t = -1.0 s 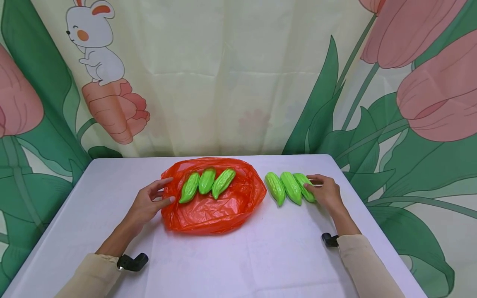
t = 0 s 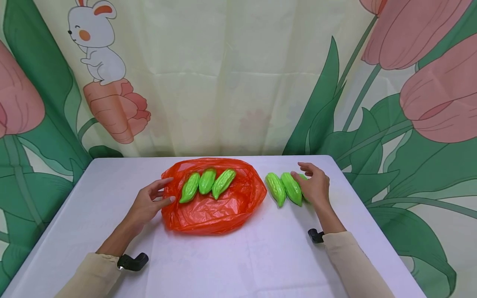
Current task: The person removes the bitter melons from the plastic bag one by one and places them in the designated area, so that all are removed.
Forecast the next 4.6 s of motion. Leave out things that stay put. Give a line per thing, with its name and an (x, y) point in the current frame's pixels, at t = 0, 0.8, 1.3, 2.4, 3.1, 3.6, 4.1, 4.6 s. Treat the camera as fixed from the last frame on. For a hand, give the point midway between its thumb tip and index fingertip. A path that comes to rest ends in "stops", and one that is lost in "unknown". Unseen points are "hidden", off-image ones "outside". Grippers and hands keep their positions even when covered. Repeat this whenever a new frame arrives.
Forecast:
right hand: (299, 168) (251, 163) (230, 171) (220, 183) (223, 183) (224, 186) (224, 183) (226, 178)

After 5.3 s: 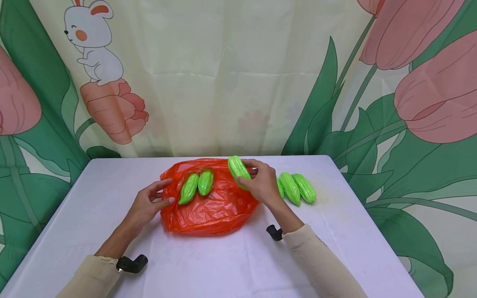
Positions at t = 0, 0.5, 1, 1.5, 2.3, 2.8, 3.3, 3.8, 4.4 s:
green bitter melon: (239, 171) (257, 169) (273, 167) (291, 168) (312, 172) (314, 177) (315, 183) (315, 184) (319, 186)
right hand: (241, 169) (259, 165) (277, 164) (297, 165) (319, 170) (321, 175) (322, 180) (322, 180) (326, 176)

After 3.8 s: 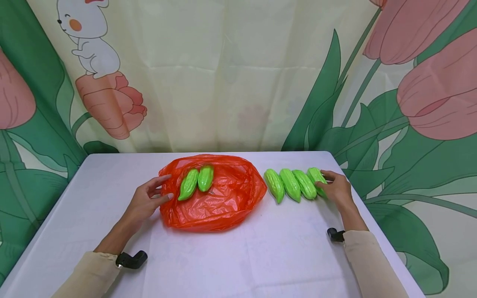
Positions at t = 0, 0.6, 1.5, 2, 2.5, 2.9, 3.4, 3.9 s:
right hand: (323, 177) (327, 173) (293, 150) (259, 146) (228, 153) (213, 161) (205, 170) (206, 174)

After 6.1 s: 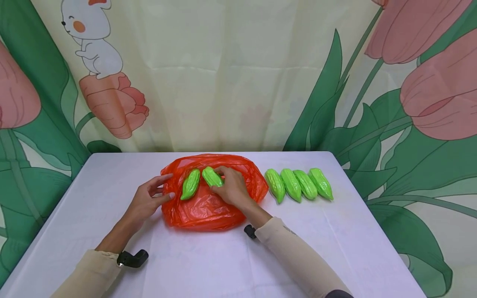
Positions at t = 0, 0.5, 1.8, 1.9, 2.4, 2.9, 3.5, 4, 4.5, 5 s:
green bitter melon: (212, 178) (215, 174) (243, 157) (247, 156) (265, 155) (285, 153) (310, 156) (325, 161) (331, 169) (332, 176)
right hand: (214, 179) (217, 174) (246, 158) (249, 157) (269, 154) (291, 152) (317, 155) (333, 161) (339, 168) (341, 175)

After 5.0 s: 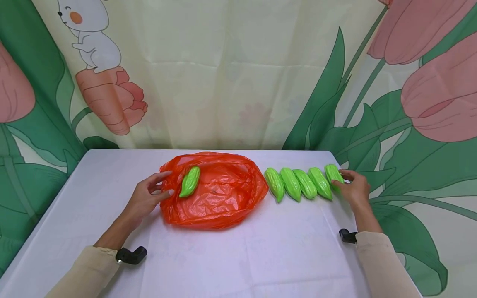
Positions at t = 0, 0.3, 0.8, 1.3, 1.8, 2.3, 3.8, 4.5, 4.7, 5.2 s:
right hand: (341, 175) (340, 177) (340, 178) (343, 177) (339, 168) (302, 150) (201, 163) (191, 173) (191, 173) (196, 173)

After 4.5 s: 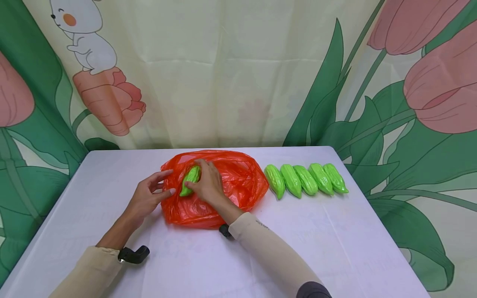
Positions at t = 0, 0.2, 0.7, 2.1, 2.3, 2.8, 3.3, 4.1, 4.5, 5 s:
green bitter melon: (190, 180) (191, 180) (194, 179) (198, 182) (199, 181) (208, 176) (227, 169) (271, 172) (289, 179) (304, 190)
right hand: (191, 172) (191, 173) (196, 172) (200, 183) (201, 183) (210, 177) (231, 171) (275, 173) (295, 180) (310, 189)

